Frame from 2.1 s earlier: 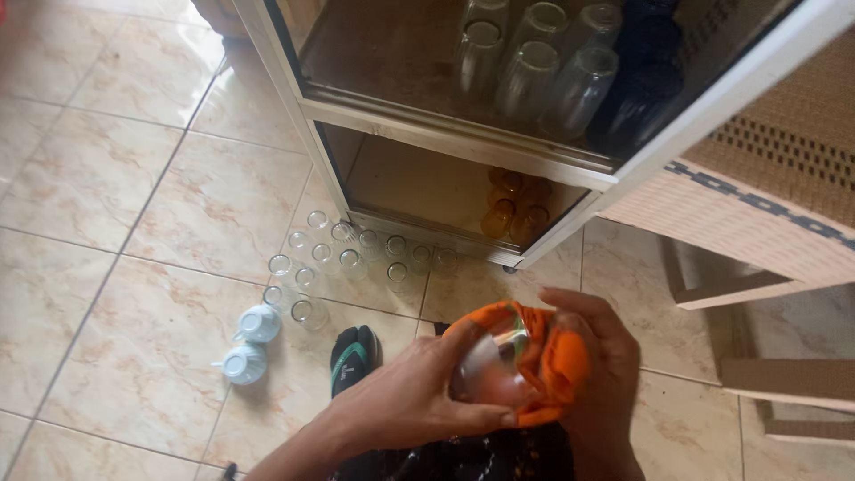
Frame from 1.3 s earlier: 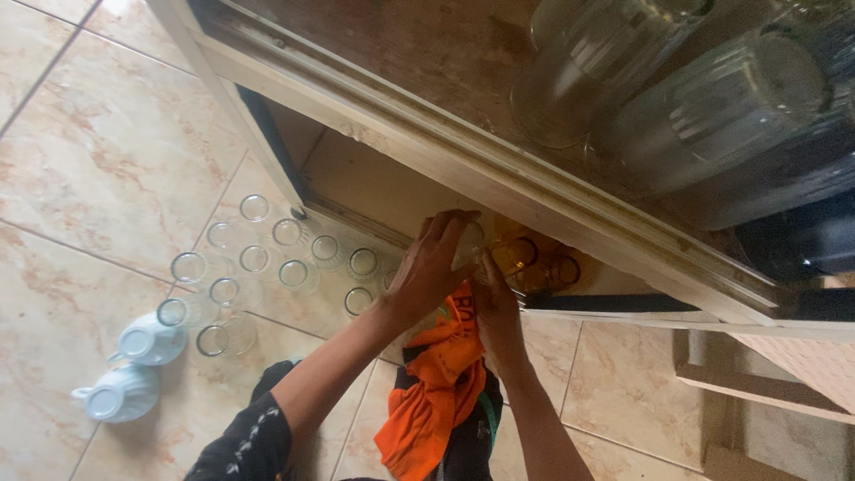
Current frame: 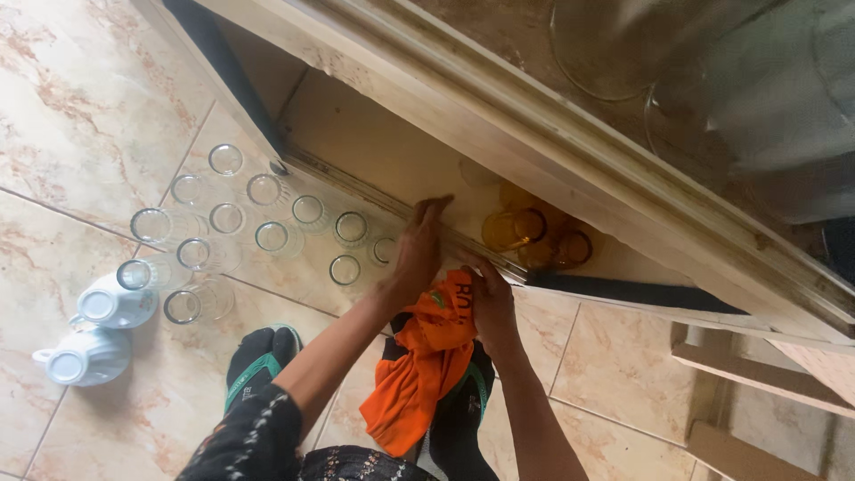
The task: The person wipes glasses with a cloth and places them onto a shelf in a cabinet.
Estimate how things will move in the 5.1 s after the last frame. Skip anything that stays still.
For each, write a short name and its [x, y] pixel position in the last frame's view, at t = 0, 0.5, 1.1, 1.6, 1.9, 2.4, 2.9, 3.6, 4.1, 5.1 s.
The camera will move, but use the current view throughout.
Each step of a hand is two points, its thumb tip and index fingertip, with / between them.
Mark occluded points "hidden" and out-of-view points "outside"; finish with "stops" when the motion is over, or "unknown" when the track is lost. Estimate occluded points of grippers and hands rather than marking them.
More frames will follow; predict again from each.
orange cloth: [421, 361] [414, 369] [412, 396] hidden hidden hidden hidden hidden hidden hidden
clear drinking glass: [386, 253] [394, 258] [414, 332] hidden outside hidden hidden hidden hidden hidden
left hand: [438, 242]/[450, 202] [422, 285]/[420, 242] [424, 329]/[411, 274] unknown
right hand: [471, 276]/[462, 258] [436, 337]/[445, 287] [472, 366]/[477, 341] unknown

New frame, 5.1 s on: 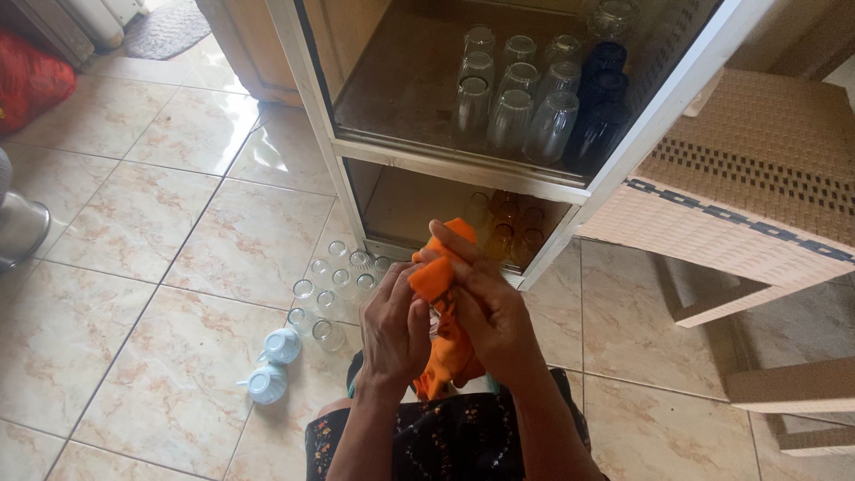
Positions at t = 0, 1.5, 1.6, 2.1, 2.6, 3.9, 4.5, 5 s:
orange cloth: [441, 294] [409, 295] [417, 287] [419, 293] [420, 293] [455, 302] [472, 338] [364, 311]
clear drinking glass: [430, 310] [381, 277] [398, 276] [398, 280] [396, 282] [421, 286] [449, 334] [294, 329]
left hand: [419, 293]/[428, 272] [379, 288]/[411, 265] [394, 291]/[423, 268] [387, 293]/[414, 263] [408, 298]/[395, 270] [420, 290]/[444, 264] [466, 344]/[470, 281] [238, 316]/[311, 246]
right hand: [458, 285]/[433, 251] [380, 338]/[394, 281] [398, 320]/[410, 266] [411, 322]/[422, 261] [411, 316]/[420, 258] [456, 287]/[456, 232] [512, 276]/[484, 238] [433, 349]/[421, 346]

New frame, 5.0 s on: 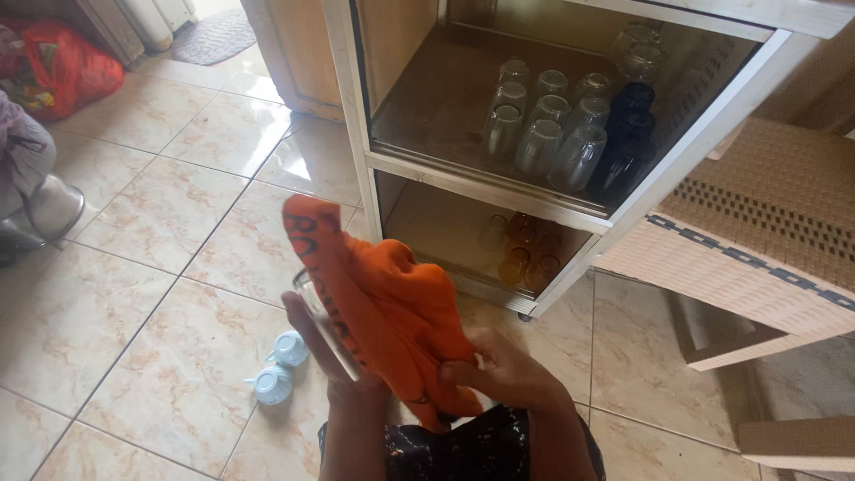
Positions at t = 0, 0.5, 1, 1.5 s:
orange cloth: [390, 314] [547, 312] [459, 331] [467, 316]
clear drinking glass: [329, 321] [401, 288] [425, 278] [426, 286]
left hand: [281, 302]/[352, 246] [348, 262]/[410, 249] [422, 279]/[454, 264] [418, 293]/[441, 266]
right hand: [455, 356]/[440, 355] [641, 312]/[597, 265] [418, 328]/[459, 287] [459, 302]/[482, 265]

